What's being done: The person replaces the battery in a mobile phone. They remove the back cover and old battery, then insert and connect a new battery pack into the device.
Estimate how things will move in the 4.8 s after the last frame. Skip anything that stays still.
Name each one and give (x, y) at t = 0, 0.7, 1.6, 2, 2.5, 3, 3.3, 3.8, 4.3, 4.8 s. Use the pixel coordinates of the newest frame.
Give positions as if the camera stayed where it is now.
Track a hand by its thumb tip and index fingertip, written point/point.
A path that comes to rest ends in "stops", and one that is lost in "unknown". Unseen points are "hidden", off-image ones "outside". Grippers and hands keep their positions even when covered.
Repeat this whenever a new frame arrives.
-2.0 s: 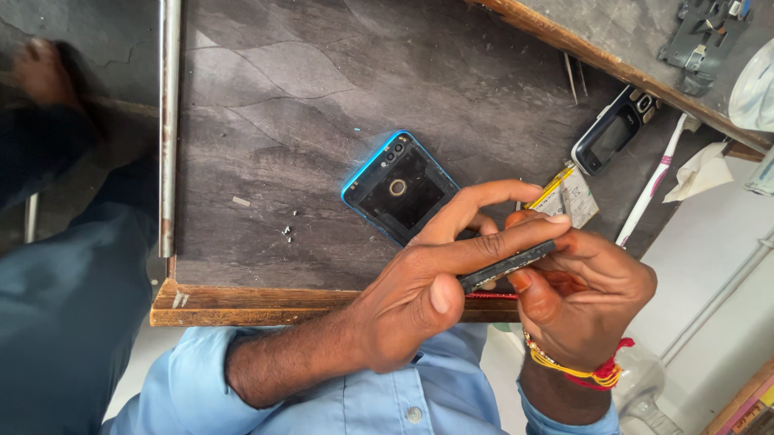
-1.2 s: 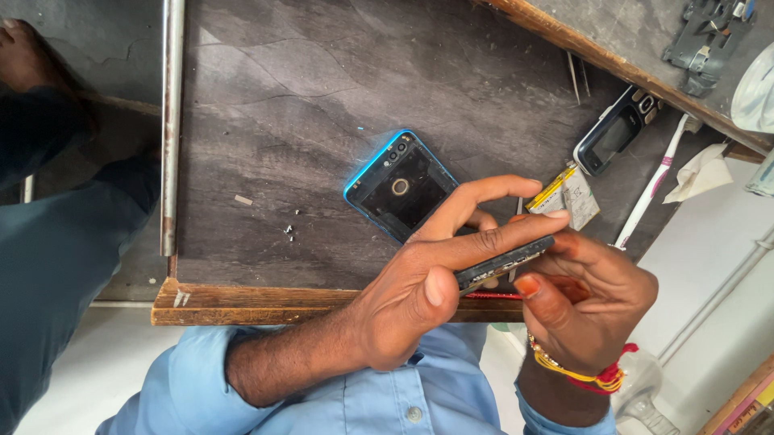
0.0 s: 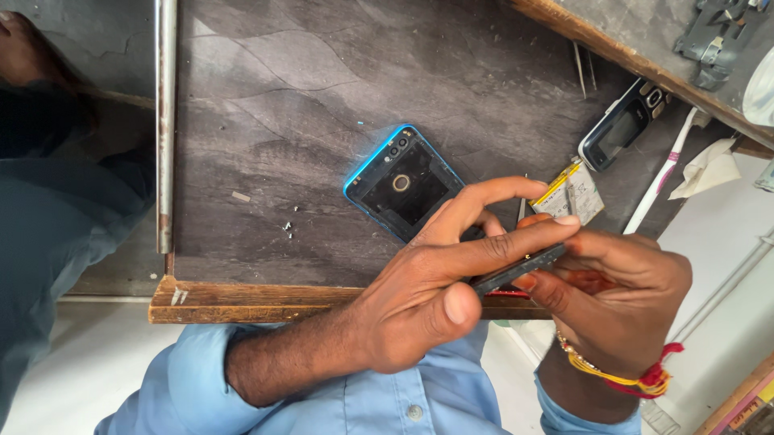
opened black smartphone with battery: (519, 269) (525, 261) (509, 251) (499, 254) (488, 267) (494, 269) (494, 270) (497, 268) (500, 270) (499, 262)
left hand: (458, 297)/(559, 221) (466, 293)/(552, 219) (432, 263)/(549, 201) (414, 275)/(540, 203) (397, 316)/(536, 202) (394, 317)/(541, 204) (395, 321)/(541, 203) (384, 317)/(542, 204) (384, 314)/(545, 208) (393, 300)/(541, 203)
right hand: (525, 280)/(542, 243) (536, 272)/(540, 242) (519, 265)/(539, 223) (527, 267)/(559, 247) (510, 268)/(532, 256) (517, 278)/(525, 260) (512, 276)/(518, 253) (503, 289)/(519, 255) (529, 280)/(545, 260) (503, 273)/(528, 261)

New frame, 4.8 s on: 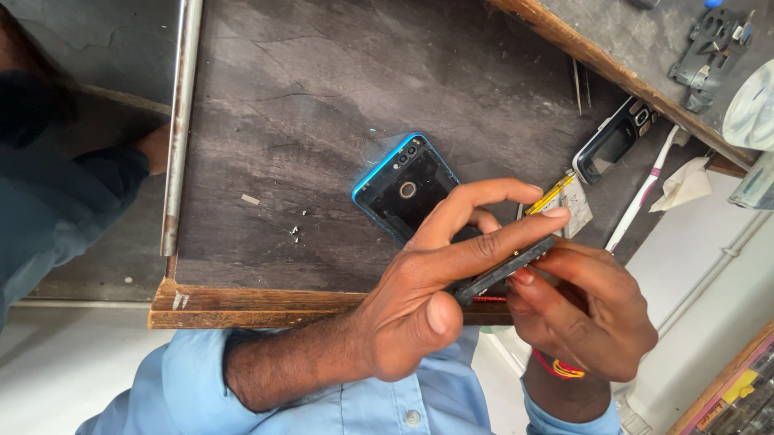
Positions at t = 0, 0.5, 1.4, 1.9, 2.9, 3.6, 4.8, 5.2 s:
opened black smartphone with battery: (504, 271) (506, 271) (510, 267) (506, 272) (516, 289) (527, 288) (500, 271) (482, 307)
left hand: (428, 305)/(545, 216) (432, 298)/(552, 217) (440, 296)/(547, 217) (439, 294)/(547, 217) (464, 312)/(554, 238) (479, 315)/(554, 245) (442, 297)/(544, 211) (469, 384)/(531, 222)
right hand: (501, 281)/(525, 269) (502, 269)/(524, 270) (508, 262)/(521, 272) (521, 280)/(554, 263) (524, 293)/(559, 261) (529, 291)/(545, 253) (533, 284)/(555, 253) (501, 278)/(526, 266)

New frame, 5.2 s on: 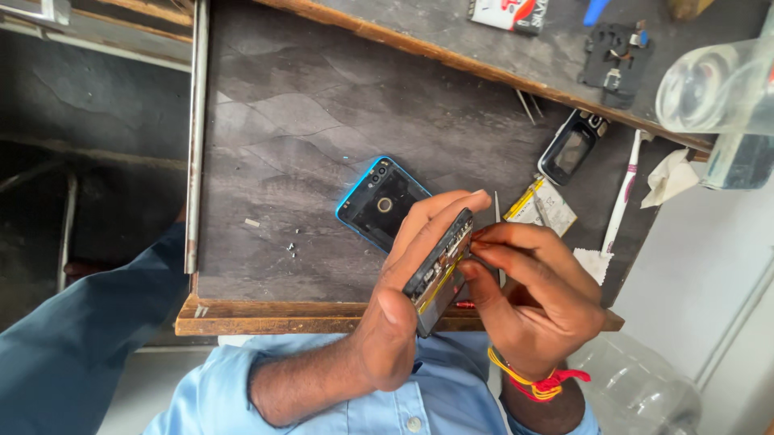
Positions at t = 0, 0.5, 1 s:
opened black smartphone with battery: (440, 273) (453, 297) (461, 296)
left hand: (385, 302)/(474, 194) (390, 310)/(488, 225) (400, 293)/(485, 225)
right hand: (469, 255)/(487, 240) (491, 261)/(498, 253) (493, 259)/(500, 254)

